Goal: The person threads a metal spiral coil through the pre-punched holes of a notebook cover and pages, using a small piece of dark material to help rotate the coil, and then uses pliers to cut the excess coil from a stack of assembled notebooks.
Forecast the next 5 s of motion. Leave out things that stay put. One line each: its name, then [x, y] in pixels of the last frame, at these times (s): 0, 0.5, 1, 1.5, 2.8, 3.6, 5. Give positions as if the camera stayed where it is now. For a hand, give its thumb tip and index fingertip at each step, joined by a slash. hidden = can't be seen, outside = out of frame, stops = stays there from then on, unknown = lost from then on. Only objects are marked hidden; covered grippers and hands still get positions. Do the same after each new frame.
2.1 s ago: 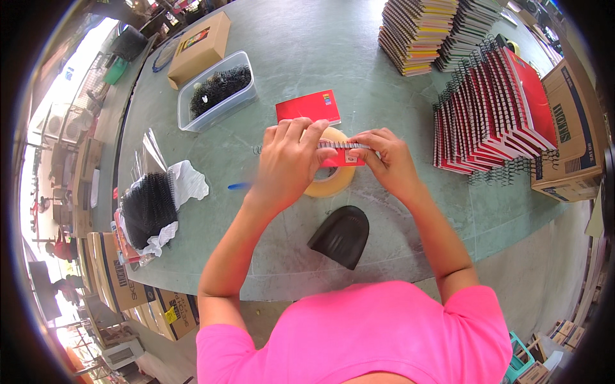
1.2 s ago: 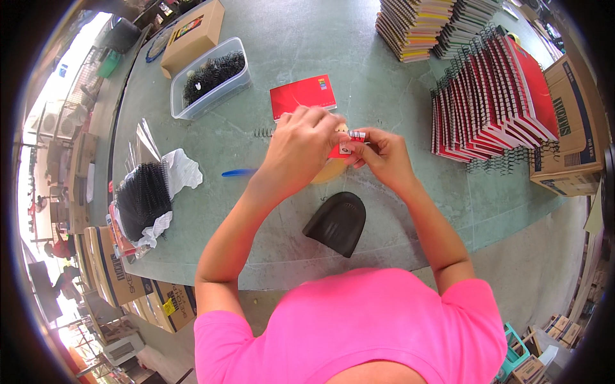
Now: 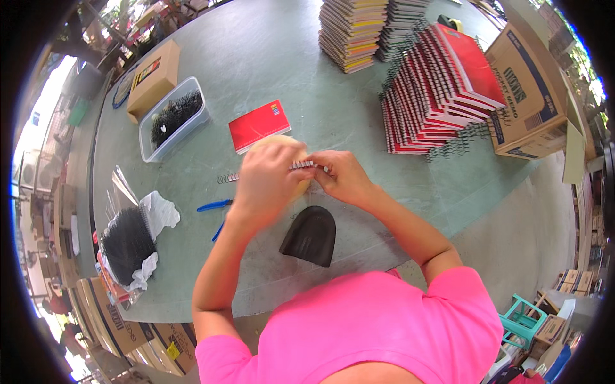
red notebook: [283, 180] [545, 79] [457, 52] [465, 58] stops
red notebook: [259, 125] [259, 125] [259, 125] [265, 122] [281, 159] stops
black spiral coil: [274, 171] [541, 62] [434, 50] [444, 56] stops
black spiral coil: hidden hidden hidden hidden hidden [177, 209] [213, 186]
left hand: [292, 169]/[292, 158] [251, 157]/[238, 138] [282, 168]/[278, 154] [249, 150]/[246, 133] [129, 231]/[122, 237] [162, 178]/[155, 166] [229, 178]/[225, 173]
right hand: [312, 166]/[309, 156] [485, 73]/[489, 39] [437, 83]/[448, 47] [439, 119]/[436, 83] [283, 161]/[275, 156] [263, 161]/[259, 155] [251, 171]/[245, 162]

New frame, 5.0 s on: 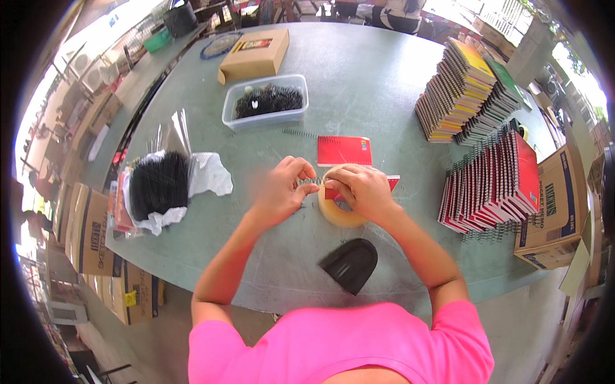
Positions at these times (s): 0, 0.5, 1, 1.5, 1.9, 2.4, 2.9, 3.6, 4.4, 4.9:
black spiral coil: [293, 182] [293, 189] [294, 188] [306, 179] [307, 164] [308, 176] [302, 180] [306, 183] [312, 182] [308, 176]
black rubber heel piece: [351, 265] [351, 265] [351, 265] [359, 267] [327, 187] [326, 189] [325, 214] [323, 251] stops
left hand: [313, 184]/[308, 177] [311, 189]/[307, 190] [313, 196]/[307, 185] [350, 263]/[353, 242] [309, 188]/[313, 166] [315, 182]/[319, 166] [325, 202]/[327, 186] [330, 190]/[325, 181] [267, 227]/[275, 195] [267, 227]/[266, 210]
right hand: [334, 187]/[331, 177] [331, 190]/[330, 183] [333, 187]/[335, 179] [340, 184]/[336, 173] [370, 189]/[366, 179] [365, 191]/[360, 182] [367, 191]/[363, 184] [345, 194]/[345, 185] [338, 190]/[343, 182] [338, 187]/[344, 179]

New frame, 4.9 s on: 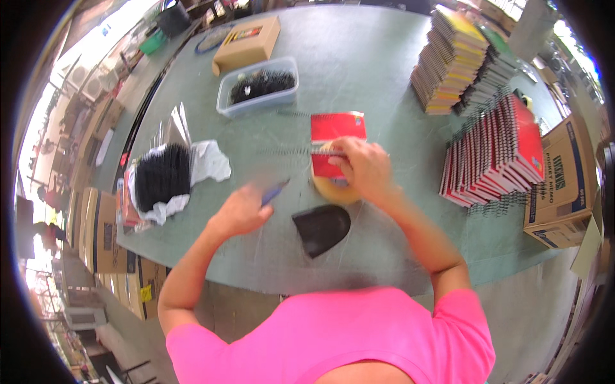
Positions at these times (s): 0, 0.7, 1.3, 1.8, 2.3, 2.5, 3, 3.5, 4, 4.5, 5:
red notebook: [344, 162] [348, 165] [351, 167] [353, 171] [353, 174] [351, 174] [347, 164] [349, 174] [339, 177] [332, 157] [542, 123]
black spiral coil: [300, 152] [301, 141] [300, 148] [309, 159] [322, 162] [327, 163] [341, 154] [342, 165] [335, 168] [327, 149] [566, 144]
black rubber heel piece: [321, 228] [321, 228] [331, 230] [298, 146] [325, 155] [343, 185] [353, 239] [348, 234] stops
blue-handled pliers: [271, 193] [315, 163] [269, 187] stops
left hand: [264, 206]/[263, 189] [303, 176]/[297, 162] [327, 229]/[322, 207] [320, 192]/[329, 169] [325, 158]/[329, 134] [339, 173]/[347, 156] [356, 221]/[368, 207] [381, 182]/[389, 168] [380, 180]/[385, 174] [329, 170]/[327, 156] [359, 195]/[364, 182]
right hand: [331, 160]/[337, 152] [333, 160]/[342, 156] [363, 171]/[361, 159] [360, 174]/[356, 163] [362, 185]/[355, 168] [362, 182]/[354, 164] [362, 178]/[357, 161] [369, 182]/[366, 172] [371, 182]/[371, 180] [376, 175]/[379, 163] [550, 112]/[545, 90]

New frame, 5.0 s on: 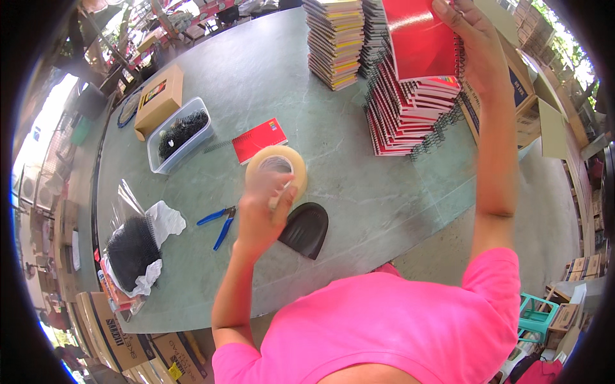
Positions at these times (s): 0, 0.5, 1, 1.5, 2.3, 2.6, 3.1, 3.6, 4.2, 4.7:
red notebook: [423, 36] [430, 59] [429, 53] stops
red notebook: [259, 140] [259, 140] [260, 139] [254, 142] [270, 156] [269, 160] stops
black spiral coil: [458, 40] [411, 61] stops
black spiral coil: [229, 143] [229, 143] [229, 143] [228, 155] [227, 173] [215, 181] [213, 190] [213, 189] [211, 177] [219, 184]
blue-handled pliers: [222, 221] [222, 221] [222, 221] [222, 221] [222, 221] [222, 221] [222, 221] [222, 221] [223, 223] [215, 201]
left hand: [289, 191]/[288, 177] [299, 200]/[299, 188] [246, 161]/[242, 148] [236, 156]/[239, 143] [232, 174]/[231, 160] [213, 176]/[215, 173] [231, 181]/[231, 183] [229, 179]/[225, 177] [232, 234]/[229, 214] [227, 210]/[216, 197]
right hand: [426, 22]/[417, 8] [446, 53]/[442, 43] [466, 94]/[461, 72] [276, 141]/[265, 128] [258, 163]/[262, 159] [255, 170]/[256, 165] [247, 168]/[242, 168] [251, 171]/[245, 170] [241, 172]/[243, 167] [239, 169]/[241, 162]

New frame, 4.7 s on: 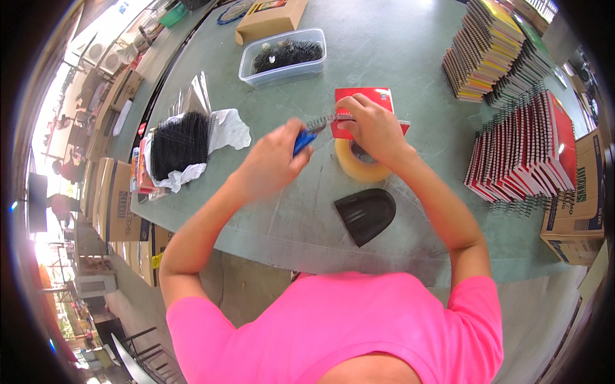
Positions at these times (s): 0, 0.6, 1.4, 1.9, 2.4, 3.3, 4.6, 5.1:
red notebook: [370, 130] [365, 129] [370, 130] [363, 128] [377, 135] [375, 142] [375, 146] [371, 141]
black spiral coil: [312, 125] [323, 119] [312, 112] [312, 118] [327, 120] [332, 129] hidden [347, 131]
black rubber heel piece: [366, 215] [366, 215] [366, 215] [366, 215] [337, 148] [325, 123] [377, 131] [374, 208]
blue-handled pliers: [303, 141] [326, 109] [319, 129] [307, 163] stops
left hand: [307, 155]/[302, 135] [324, 123]/[317, 100] [310, 140]/[301, 129] [333, 188]/[325, 166] [321, 134]/[319, 114] [337, 136]/[344, 115] [374, 127]/[375, 106] [371, 148]/[382, 130]
right hand: [340, 121]/[345, 115] [336, 125]/[341, 121] [336, 127]/[345, 122] [372, 129]/[373, 118] [385, 131]/[382, 124] [384, 141]/[382, 136] [388, 151]/[381, 134] [390, 145]/[389, 130]

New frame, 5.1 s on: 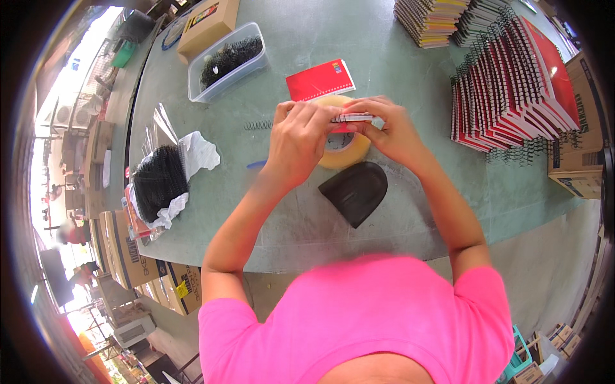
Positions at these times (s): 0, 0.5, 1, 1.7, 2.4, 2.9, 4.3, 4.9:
red notebook: [329, 124] [330, 128] [325, 131] [322, 129] [323, 133] [322, 135] [328, 129] [334, 133]
black spiral coil: [298, 123] [305, 124] [304, 124] [297, 126] [294, 131] [297, 133] [313, 118] [326, 125]
left hand: [332, 131]/[335, 109] [331, 130]/[330, 117] [320, 134]/[317, 123] [319, 132]/[315, 117] [325, 130]/[323, 117] [324, 126]/[317, 114] [345, 120]/[338, 104] [355, 126]/[351, 121]
right hand: [352, 121]/[345, 106] [342, 128]/[330, 120] [336, 127]/[327, 122] [338, 124]/[334, 116] [344, 121]/[337, 115] [341, 124]/[338, 117] [355, 123]/[351, 121] [355, 128]/[353, 123]

